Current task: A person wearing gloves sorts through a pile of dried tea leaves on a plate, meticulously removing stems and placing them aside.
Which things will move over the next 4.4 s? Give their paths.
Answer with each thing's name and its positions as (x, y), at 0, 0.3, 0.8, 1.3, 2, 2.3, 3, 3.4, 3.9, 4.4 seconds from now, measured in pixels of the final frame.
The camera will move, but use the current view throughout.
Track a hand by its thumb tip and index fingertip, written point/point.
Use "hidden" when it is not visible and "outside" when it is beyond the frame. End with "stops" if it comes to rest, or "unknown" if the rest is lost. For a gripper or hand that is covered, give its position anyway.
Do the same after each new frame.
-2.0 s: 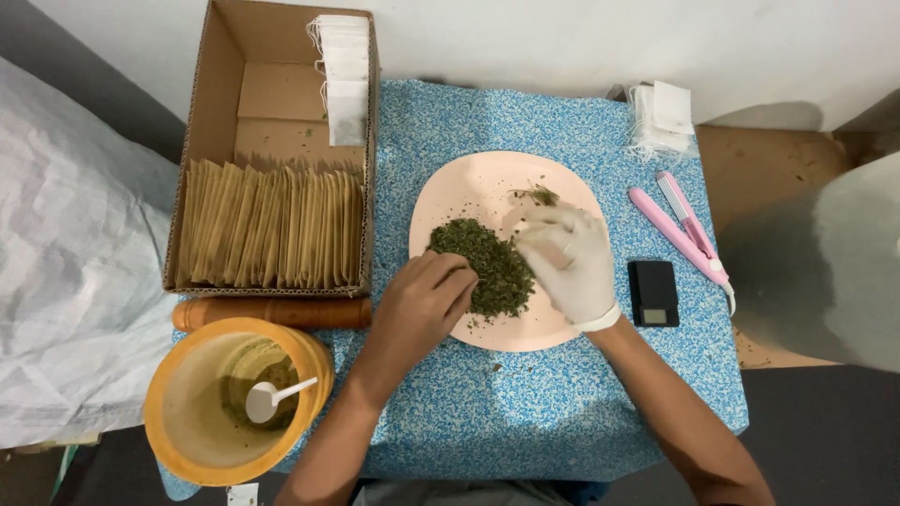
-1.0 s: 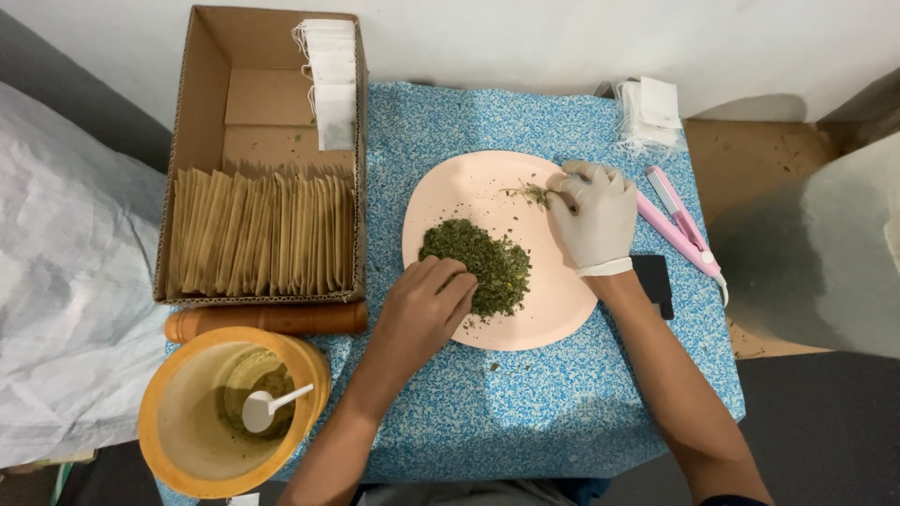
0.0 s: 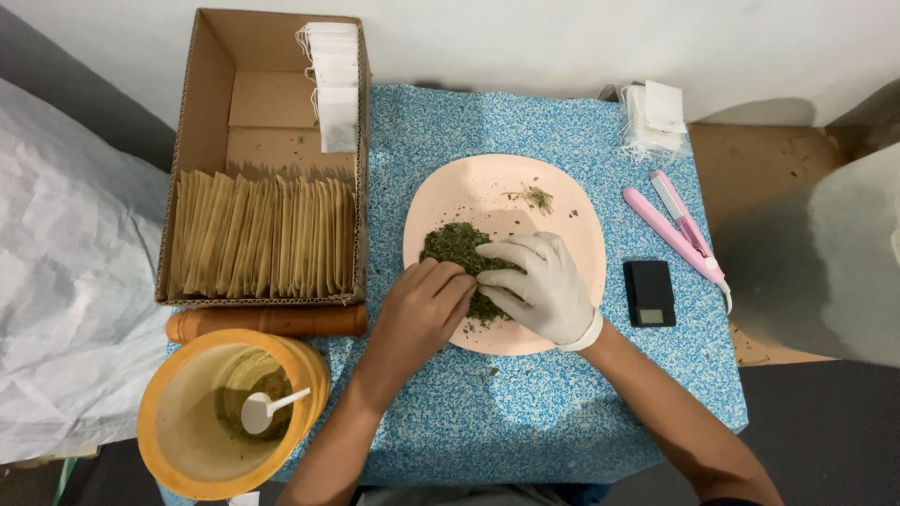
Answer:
left hand: (473, 288)/(475, 287) (471, 289)/(471, 287) (471, 287)/(474, 260) (469, 285)/(472, 251) (456, 282)/(462, 271) (446, 281)/(456, 267) (447, 280)/(449, 277) (447, 277)/(459, 268) (452, 270)/(450, 270) (460, 275)/(463, 266)
right hand: (482, 282)/(479, 278) (482, 280)/(479, 279) (521, 214)/(521, 212) (552, 195)/(552, 190) (517, 252)/(518, 252) (492, 274)/(487, 266) (480, 283)/(475, 271) (496, 268)/(483, 263) (487, 252)/(478, 247) (481, 267)/(480, 265)

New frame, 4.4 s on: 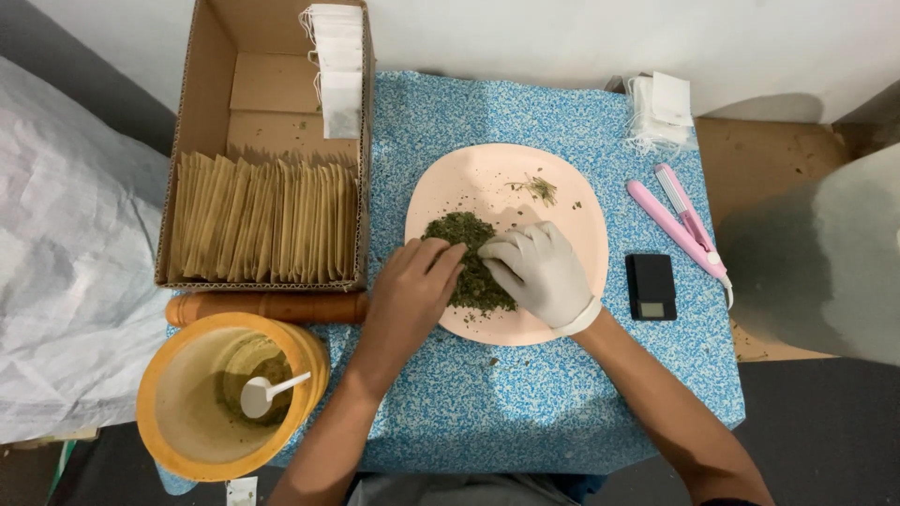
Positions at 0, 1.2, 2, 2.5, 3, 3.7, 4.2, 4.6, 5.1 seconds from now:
left hand: (462, 265)/(465, 256) (467, 269)/(467, 273) (480, 286)/(477, 288) (483, 289)/(485, 287) (488, 292)/(484, 292) (489, 293)/(485, 289) (488, 293)/(486, 289) (491, 290)/(484, 288) (480, 282)/(480, 279)
right hand: (483, 258)/(482, 256) (479, 269)/(479, 264) (483, 267)/(479, 260) (481, 275)/(478, 259) (481, 278)/(477, 256) (510, 238)/(503, 231) (556, 188)/(561, 186) (568, 186)/(571, 179) (483, 276)/(476, 266)

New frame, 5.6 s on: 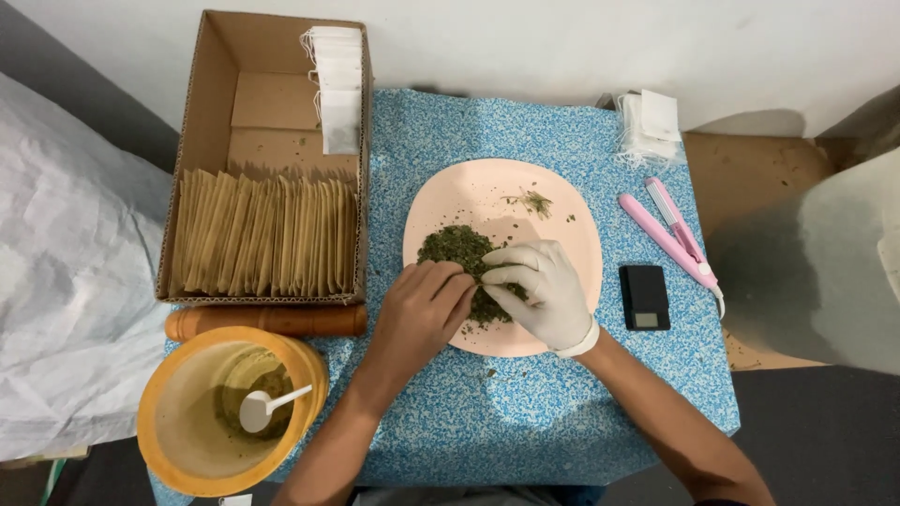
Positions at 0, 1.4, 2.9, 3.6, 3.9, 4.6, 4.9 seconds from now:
thin dried tea stem: (480, 282) (543, 210) hidden hidden hidden hidden hidden
left hand: (475, 288)/(475, 286) (463, 282)/(466, 272) (459, 278)/(461, 272) (463, 278)/(458, 283) (462, 278)/(456, 285) (469, 287)/(469, 286) (467, 287)/(466, 286)
right hand: (484, 286)/(482, 278) (550, 215)/(553, 209) (484, 266)/(484, 263) (494, 271)/(492, 267) (491, 269)/(496, 267) (481, 285)/(477, 277) (484, 280)/(480, 277)

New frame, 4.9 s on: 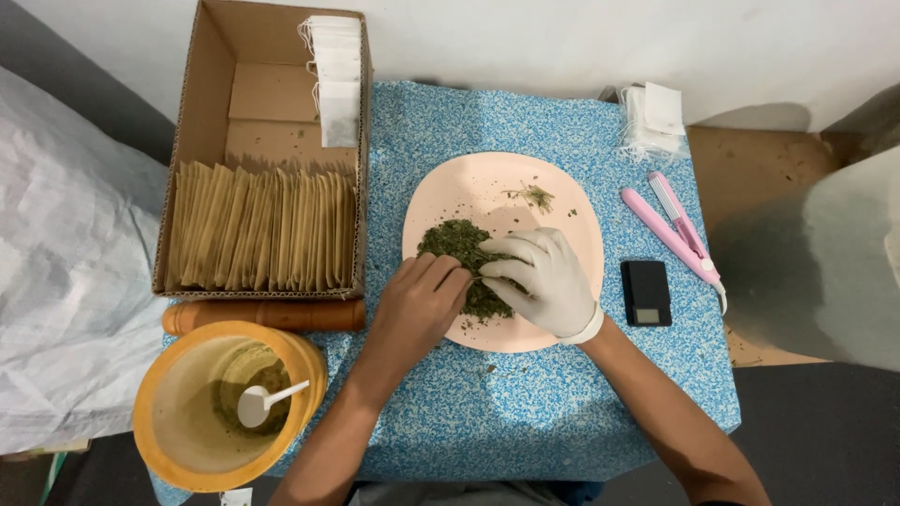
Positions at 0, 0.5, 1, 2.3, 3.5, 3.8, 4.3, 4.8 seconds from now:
right hand: (485, 275)/(481, 272) (511, 239)/(508, 238) (558, 195)/(559, 192) (536, 259)/(543, 244) (513, 258)/(516, 255) (493, 285)/(493, 277) (493, 279)/(489, 270) (483, 286)/(487, 278)

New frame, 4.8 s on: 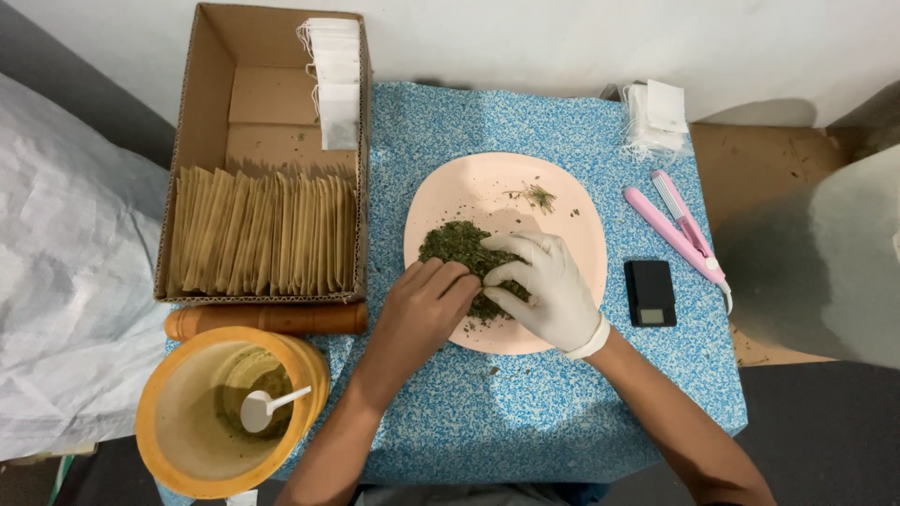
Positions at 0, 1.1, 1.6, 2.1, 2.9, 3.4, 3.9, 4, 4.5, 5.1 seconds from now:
right hand: (485, 289)/(489, 280) (556, 197)/(555, 193) (560, 196)/(560, 192) (559, 199)/(563, 198) (519, 245)/(517, 241) (524, 260)/(520, 259) (518, 266)/(517, 265) (514, 266)/(511, 266) (495, 288)/(493, 284) (494, 287)/(489, 282)

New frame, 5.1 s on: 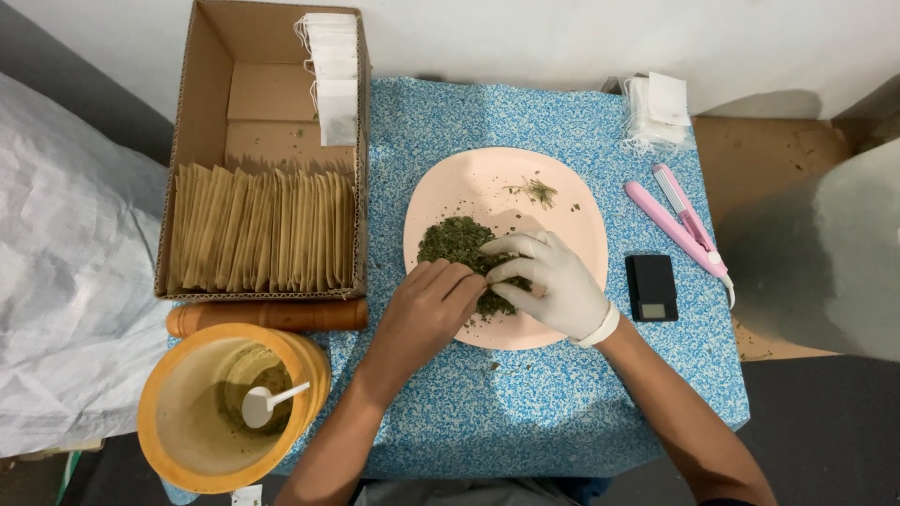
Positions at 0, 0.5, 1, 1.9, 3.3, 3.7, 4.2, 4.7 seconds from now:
right hand: (493, 283)/(488, 278) (488, 294)/(487, 278) (492, 285)/(490, 280) (555, 192)/(554, 188) (502, 260)/(509, 252) (507, 259)/(509, 255) (496, 272)/(491, 265) (485, 282)/(482, 277)

